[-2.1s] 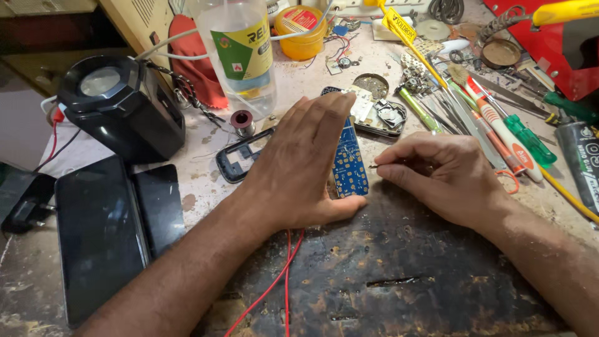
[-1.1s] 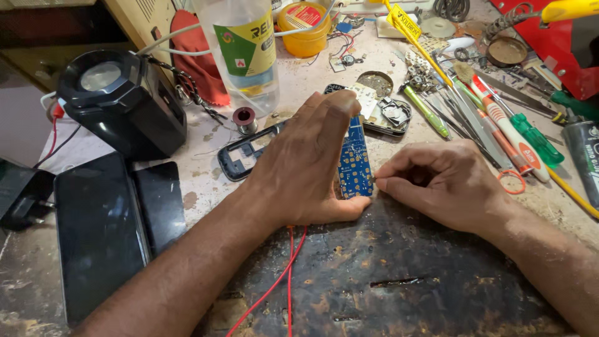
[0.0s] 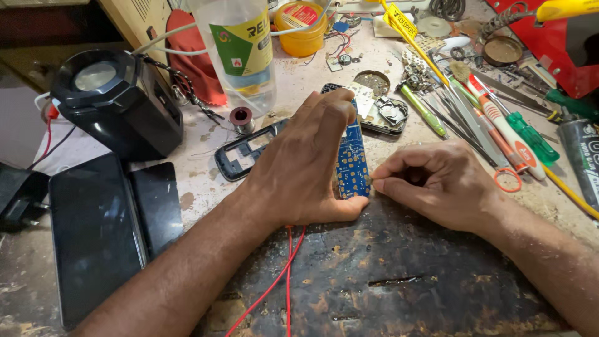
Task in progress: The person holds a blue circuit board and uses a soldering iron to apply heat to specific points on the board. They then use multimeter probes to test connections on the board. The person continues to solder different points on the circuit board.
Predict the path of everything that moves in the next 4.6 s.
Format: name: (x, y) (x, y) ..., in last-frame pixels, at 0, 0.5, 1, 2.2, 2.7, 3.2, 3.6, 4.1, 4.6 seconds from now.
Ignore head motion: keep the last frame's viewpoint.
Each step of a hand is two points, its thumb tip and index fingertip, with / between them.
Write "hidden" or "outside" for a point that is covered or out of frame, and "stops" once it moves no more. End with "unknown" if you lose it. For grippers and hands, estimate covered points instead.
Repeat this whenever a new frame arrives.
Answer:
blue circuit board: (352, 163) (350, 162) (349, 162) (350, 161) (357, 165) (378, 151) (369, 166) (367, 171) (365, 161)
left hand: (363, 196)/(351, 106) (356, 193)/(344, 113) (356, 191)/(342, 116) (358, 191)/(342, 117) (373, 207)/(345, 116) (388, 180)/(357, 80) (358, 145)/(358, 122) (324, 162)/(345, 143) (346, 166)/(348, 108)
right hand: (381, 185)/(379, 179) (379, 191)/(378, 183) (380, 192)/(378, 182) (379, 187)/(377, 176) (392, 165)/(394, 154) (398, 163)/(389, 152) (394, 186)/(383, 171) (386, 199)/(389, 176) (381, 198)/(391, 154)

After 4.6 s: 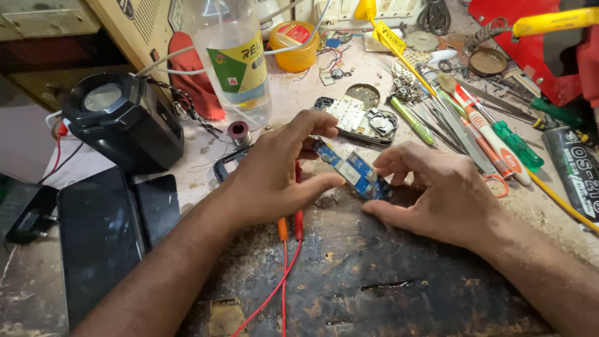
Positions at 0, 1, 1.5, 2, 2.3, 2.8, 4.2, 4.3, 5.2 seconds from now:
blue circuit board: (354, 172) (356, 187) (363, 190) (364, 193) (366, 197) (360, 197) (361, 173) (359, 173) (356, 166)
yellow soldering iron: (533, 25) (533, 25) (533, 25) (533, 25) (533, 25) (533, 25) (485, 62) (479, 66) (469, 153)
left hand: (334, 178)/(333, 124) (330, 168)/(326, 146) (334, 168)/(328, 152) (339, 198)/(329, 149) (337, 200)/(338, 156) (326, 185)/(326, 174) (324, 167)/(326, 162) (323, 164)/(324, 158) (320, 163)/(320, 157)
right hand: (371, 208)/(378, 165) (374, 190)/(383, 181) (410, 150)/(415, 148) (400, 165)/(394, 158) (396, 188)/(387, 169) (381, 227)/(387, 201) (468, 56)/(474, 61) (463, 60)/(468, 64) (470, 155)/(483, 132)

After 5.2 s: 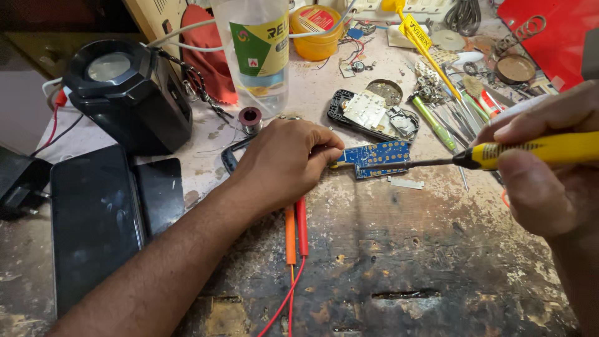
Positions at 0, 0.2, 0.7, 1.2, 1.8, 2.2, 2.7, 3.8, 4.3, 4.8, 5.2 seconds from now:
right hand: (511, 156)/(523, 133) (504, 150)/(515, 128) (501, 152)/(515, 127) (498, 151)/(512, 133) (508, 145)/(519, 124) (507, 145)/(520, 130) (510, 142)/(521, 122) (506, 145)/(522, 134) (508, 148)/(520, 131) (508, 146)/(517, 125) (505, 151)/(520, 136)

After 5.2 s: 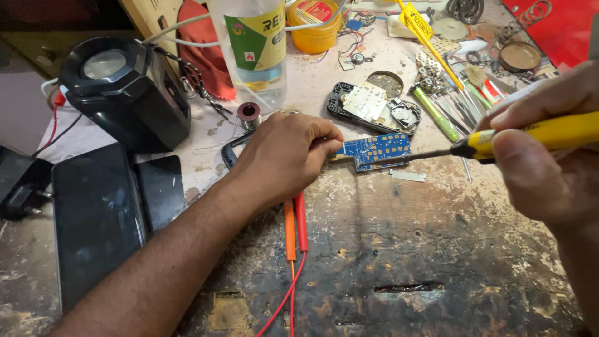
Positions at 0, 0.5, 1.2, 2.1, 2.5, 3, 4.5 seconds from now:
blue circuit board: (375, 151) (376, 151) (375, 151) (375, 152) (373, 153) (376, 153) (388, 162)
yellow soldering iron: (505, 140) (507, 141) (505, 141) (506, 144) (502, 144) outside (598, 3)
left hand: (339, 145)/(338, 140) (339, 144)/(338, 138) (337, 144)/(337, 139) (339, 144)/(338, 138) (338, 145)/(338, 139) (341, 147)/(340, 142) (354, 171)/(349, 146)
right hand: (504, 140)/(520, 125) (504, 140)/(517, 121) (503, 139)/(516, 121) (503, 141)/(512, 115) (497, 140)/(511, 122) outside unknown

